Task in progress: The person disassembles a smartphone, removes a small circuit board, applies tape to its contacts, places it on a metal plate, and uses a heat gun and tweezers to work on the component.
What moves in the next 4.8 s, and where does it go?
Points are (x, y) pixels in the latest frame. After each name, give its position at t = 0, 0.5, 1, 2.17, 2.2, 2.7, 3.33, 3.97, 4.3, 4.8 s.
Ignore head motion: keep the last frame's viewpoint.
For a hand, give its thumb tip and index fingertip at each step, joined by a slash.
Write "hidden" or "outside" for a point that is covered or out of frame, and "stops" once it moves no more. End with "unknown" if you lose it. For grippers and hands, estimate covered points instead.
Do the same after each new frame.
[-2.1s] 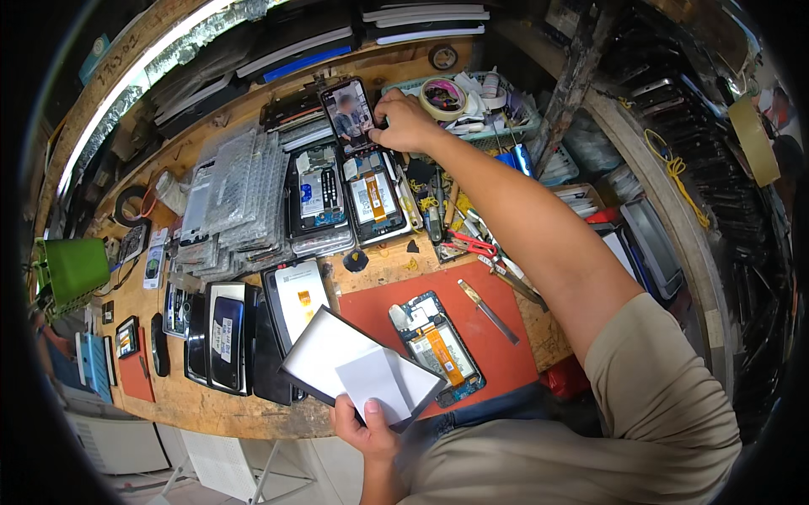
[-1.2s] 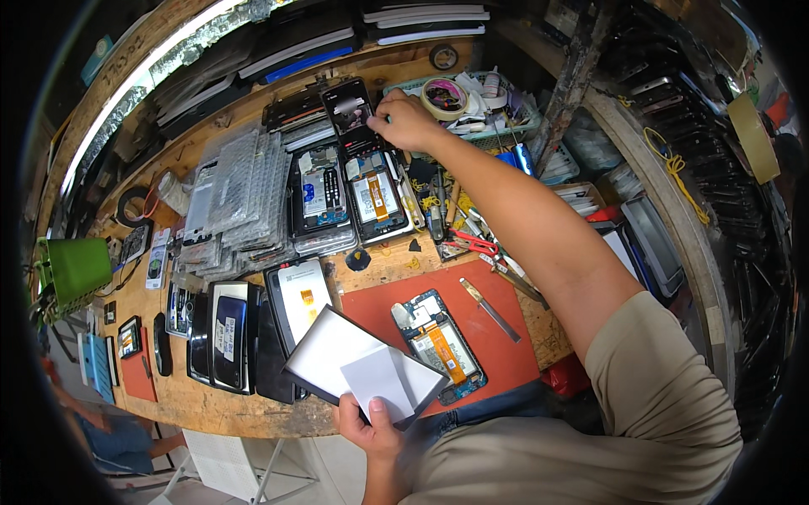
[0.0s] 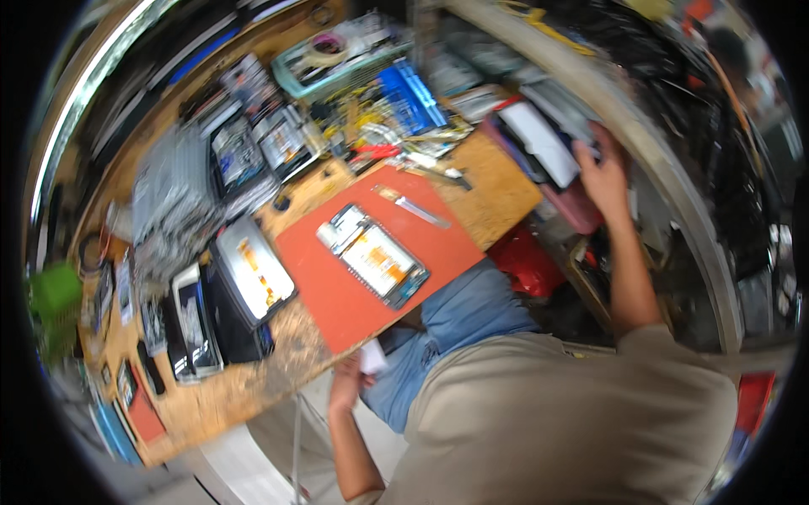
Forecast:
left hand: (357, 357)/(366, 365) (256, 358)/(252, 357) (434, 347)/(432, 337) (407, 305)/(410, 281) (404, 306)/(407, 281) (370, 295)/(371, 280) (416, 319)/(391, 301) (413, 296)/(399, 284) stops
right hand: (577, 142)/(585, 125) (411, 287)/(406, 245) (402, 308)/(389, 238) (475, 205)/(475, 200) (474, 205)/(475, 200) (476, 203)/(476, 196) (478, 200)/(478, 193) (476, 200)/(476, 194) (466, 202)/(467, 193) (455, 159)/(455, 149)

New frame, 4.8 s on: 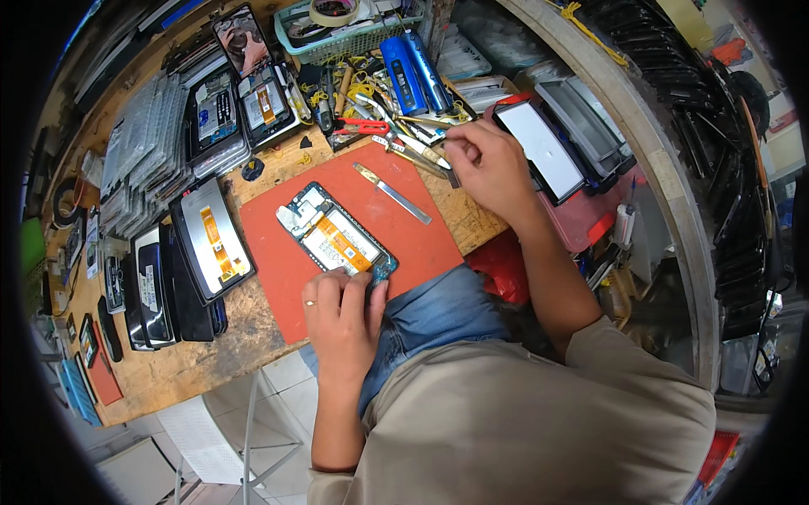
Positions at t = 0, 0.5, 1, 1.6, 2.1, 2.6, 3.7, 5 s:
brass screwdriver: hidden (389, 182) (445, 203) (445, 211) stops
left hand: (381, 287)/(366, 277) (382, 286)/(367, 279) (383, 293)/(383, 275) (385, 287)/(380, 261) (388, 291)/(381, 265) (401, 296)/(387, 273) (388, 293)/(318, 266) (390, 293)/(347, 267)
right hand: (450, 147)/(452, 137) (401, 186)/(389, 168) (429, 200)/(428, 183) (426, 205)/(423, 190) (431, 212)/(430, 194) stops

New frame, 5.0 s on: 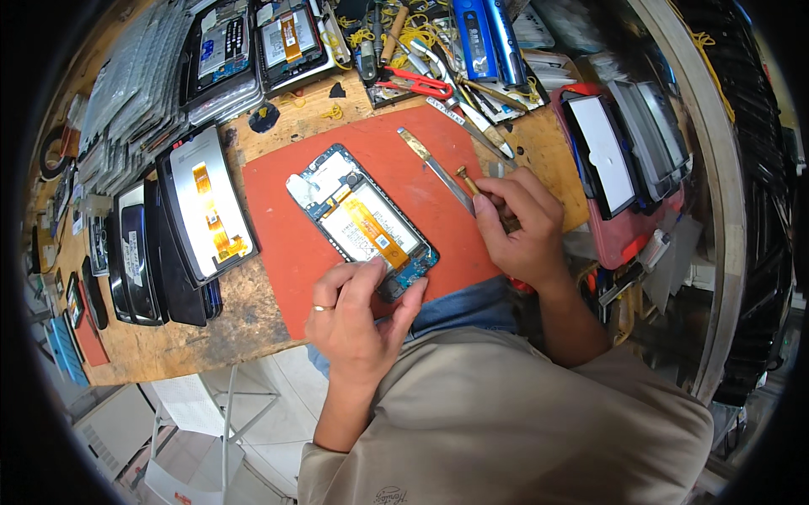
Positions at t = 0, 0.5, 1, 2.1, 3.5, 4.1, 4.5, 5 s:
brass screwdriver: (494, 205) (494, 202) (494, 201) (494, 202) (495, 201) (495, 203) (492, 169) hidden
left hand: (415, 287)/(375, 260) (417, 281)/(378, 253) (417, 278)/(382, 252) (418, 275)/(386, 254) (419, 275)/(391, 253) (419, 275)/(390, 263) (416, 273)/(396, 258) (414, 269)/(396, 257)
right hand: (482, 200)/(484, 187) (483, 201)/(485, 186) (483, 200)/(484, 185) (483, 198)/(484, 185) (484, 196)/(485, 184) (480, 197)/(483, 185) (470, 171)/(473, 153) (482, 132)/(470, 112)

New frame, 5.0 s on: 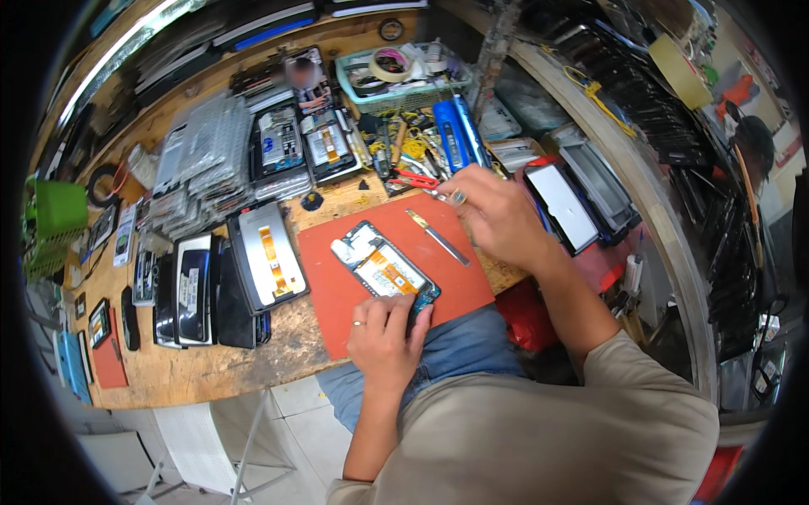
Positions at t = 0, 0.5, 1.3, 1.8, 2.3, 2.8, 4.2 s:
small blue circuit board: (426, 297) (426, 297) (426, 297) (426, 297) (426, 297) (426, 297) (400, 346)
slim brass screwdriver: (449, 197) (473, 237) (461, 268) (460, 275) (460, 270) (456, 265) hidden
left hand: (424, 310)/(410, 298) (424, 312)/(409, 298) (422, 314)/(410, 299) (418, 316)/(409, 298) (419, 317)/(405, 294) (421, 315)/(413, 303) (374, 342)/(387, 354)
right hand: (459, 203)/(449, 190) (458, 241)/(459, 221) (444, 271)/(445, 261) (446, 281)/(445, 267) (448, 276)/(448, 264) (445, 268)/(445, 258) (414, 334)/(417, 355)

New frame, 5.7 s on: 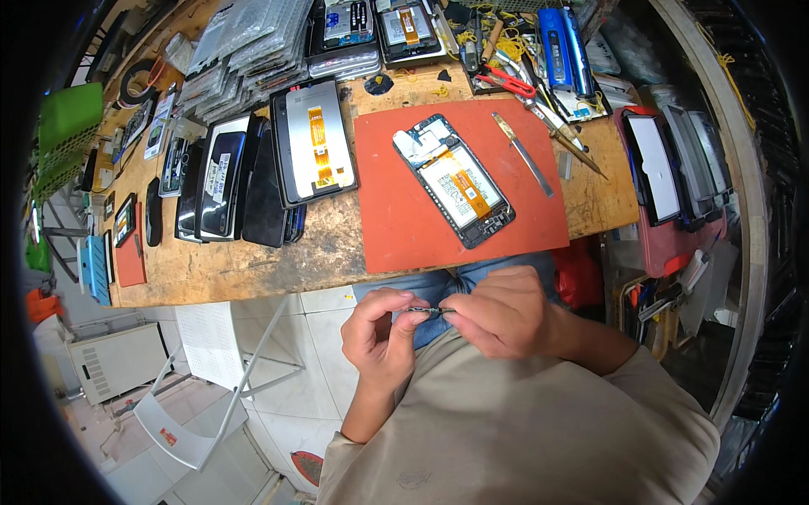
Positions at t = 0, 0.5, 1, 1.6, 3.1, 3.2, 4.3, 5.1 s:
left hand: (422, 310)/(409, 302) (433, 306)/(423, 283) (428, 306)/(421, 292) (430, 311)/(421, 289) (430, 309)/(420, 286) (431, 309)/(421, 285) (427, 299)/(413, 286) (435, 306)/(423, 298)
right hand: (445, 315)/(451, 307) (455, 297)/(450, 317) (449, 311)/(464, 320) (449, 315)/(455, 317) (454, 308)/(459, 320) (454, 309)/(460, 320) (452, 295)/(455, 289) (452, 312)/(463, 304)

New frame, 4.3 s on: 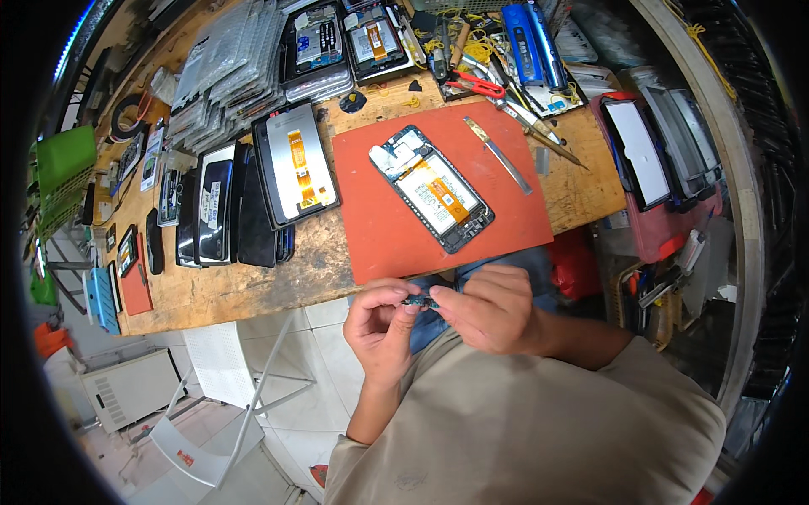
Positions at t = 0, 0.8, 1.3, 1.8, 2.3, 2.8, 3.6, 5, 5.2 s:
opened smartphone with orange ribbon cable: (431, 188) (431, 188) (431, 188) (425, 178) (431, 187) (372, 155) (252, 185) (258, 184) (258, 184)
small blue circuit board: (421, 302) (429, 310) (377, 303) (307, 272) (257, 245) (254, 265) (250, 292) (398, 257) (382, 270)
slim brass screwdriver: hidden hidden (456, 277) (471, 195) (480, 133) (470, 190) hidden (503, 118) (503, 118)
left hand: (415, 305)/(400, 294) (421, 311)/(410, 305) (360, 304)/(354, 301) outside (241, 243)/(253, 243) (281, 208)/(281, 228) (248, 291)/(245, 282) (409, 283)/(385, 257) (405, 272)/(384, 245)
right hand: (438, 300)/(440, 294) (440, 316)/(449, 308) (449, 287)/(454, 262) (429, 218)/(466, 149) (436, 180)/(455, 166) (403, 126)/(403, 136) (261, 173)/(266, 180) (413, 276)/(409, 242) (401, 275)/(396, 259)

